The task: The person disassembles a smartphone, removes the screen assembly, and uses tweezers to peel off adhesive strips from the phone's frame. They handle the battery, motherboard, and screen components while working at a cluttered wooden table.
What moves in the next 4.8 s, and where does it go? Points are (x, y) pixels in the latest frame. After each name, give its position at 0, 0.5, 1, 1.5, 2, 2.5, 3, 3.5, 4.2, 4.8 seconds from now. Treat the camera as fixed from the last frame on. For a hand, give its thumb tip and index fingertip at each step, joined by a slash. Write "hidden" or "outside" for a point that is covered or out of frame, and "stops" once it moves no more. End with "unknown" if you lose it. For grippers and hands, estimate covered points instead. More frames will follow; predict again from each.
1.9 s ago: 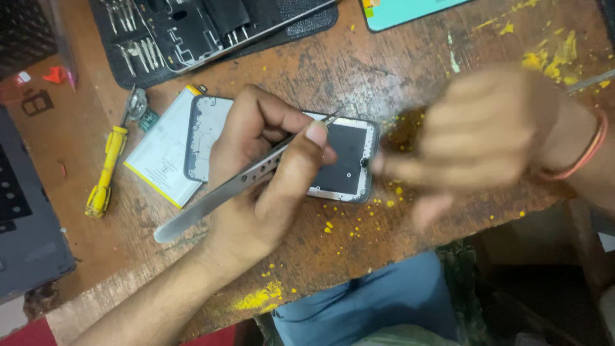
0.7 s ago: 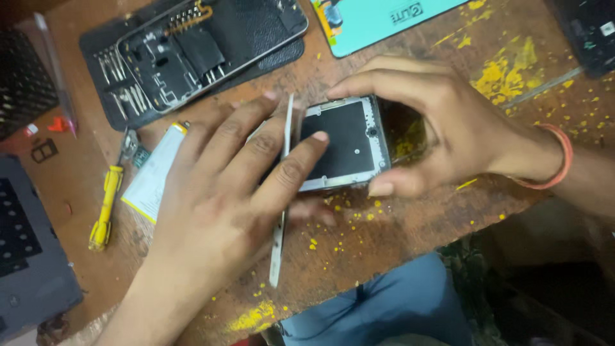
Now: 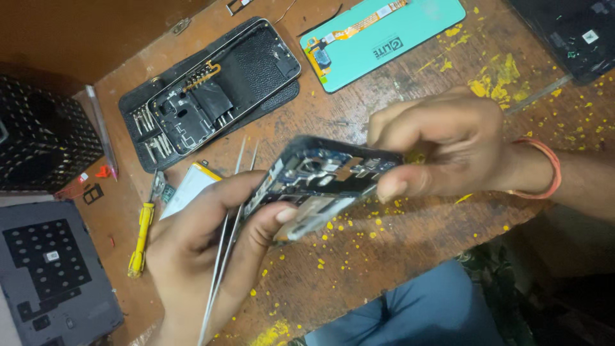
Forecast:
smartphone frame with black panel: (312, 189) (318, 185) (289, 211) (299, 201) (297, 200) (297, 200) (296, 205) (298, 207) (300, 207) (303, 212)
perforated metal tweezers: (224, 248) (232, 247) (258, 248) (287, 248) (305, 214) (308, 199) (297, 229) (298, 229) (292, 225) (283, 225)
left hand: (285, 208)/(270, 180) (280, 209)/(271, 182) (308, 236)/(303, 215) (305, 236)/(302, 199) (329, 220)/(305, 214) (321, 203)/(302, 206) (316, 193)/(299, 209) (318, 199)/(300, 201) (310, 190)/(294, 196) (311, 200)/(294, 196)
right hand: (389, 192)/(385, 167) (394, 181)/(374, 157) (393, 236)/(323, 133) (362, 206)/(316, 151) (352, 199)/(305, 164) (350, 204)/(302, 175) (347, 212)/(300, 179) (354, 215)/(305, 170) (362, 212)/(319, 160) (365, 216)/(319, 164)

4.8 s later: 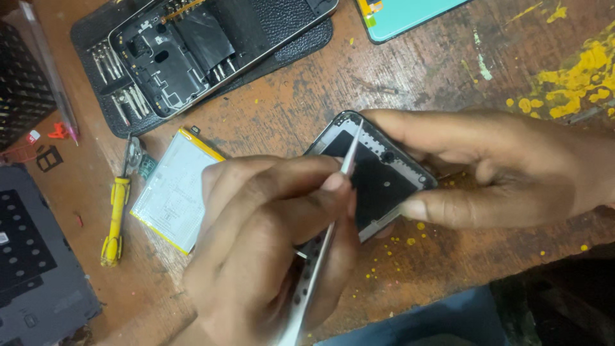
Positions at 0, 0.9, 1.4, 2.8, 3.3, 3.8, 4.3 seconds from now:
smartphone frame with black panel: (337, 200) (330, 198) (327, 200) (327, 204) (325, 208) (327, 236) (304, 240)
perforated metal tweezers: (324, 240) (346, 254) (355, 264) (344, 251) (335, 251) (306, 273) (297, 282)
left hand: (362, 198)/(344, 202) (379, 204)/(364, 211) (388, 218)/(376, 215) (383, 220)/(359, 198) (383, 224)/(355, 200) (371, 231)/(352, 207) (360, 241)/(343, 230)
right hand: (421, 211)/(357, 129) (419, 212)/(353, 132) (423, 212)/(354, 133) (419, 213)/(354, 130) (417, 214)/(352, 133) (417, 240)/(345, 147) (426, 222)/(333, 143)

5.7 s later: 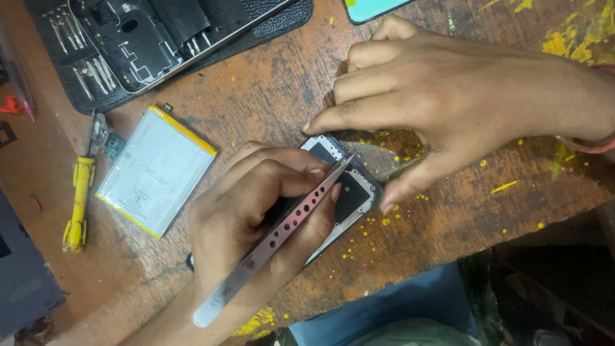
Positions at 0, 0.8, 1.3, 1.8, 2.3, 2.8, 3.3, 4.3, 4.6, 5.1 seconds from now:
perforated metal tweezers: (277, 238) (282, 243) (288, 247) (288, 246) (280, 240) (280, 246) (292, 260) (299, 250) stops
left hand: (330, 202)/(311, 188) (336, 204)/(321, 189) (342, 214)/(330, 199) (343, 211)/(327, 199) (338, 198)/(320, 186) (339, 201)/(324, 195) (347, 219)/(334, 204) (347, 219)/(336, 205) (347, 212)/(332, 204) (348, 211)/(332, 206)

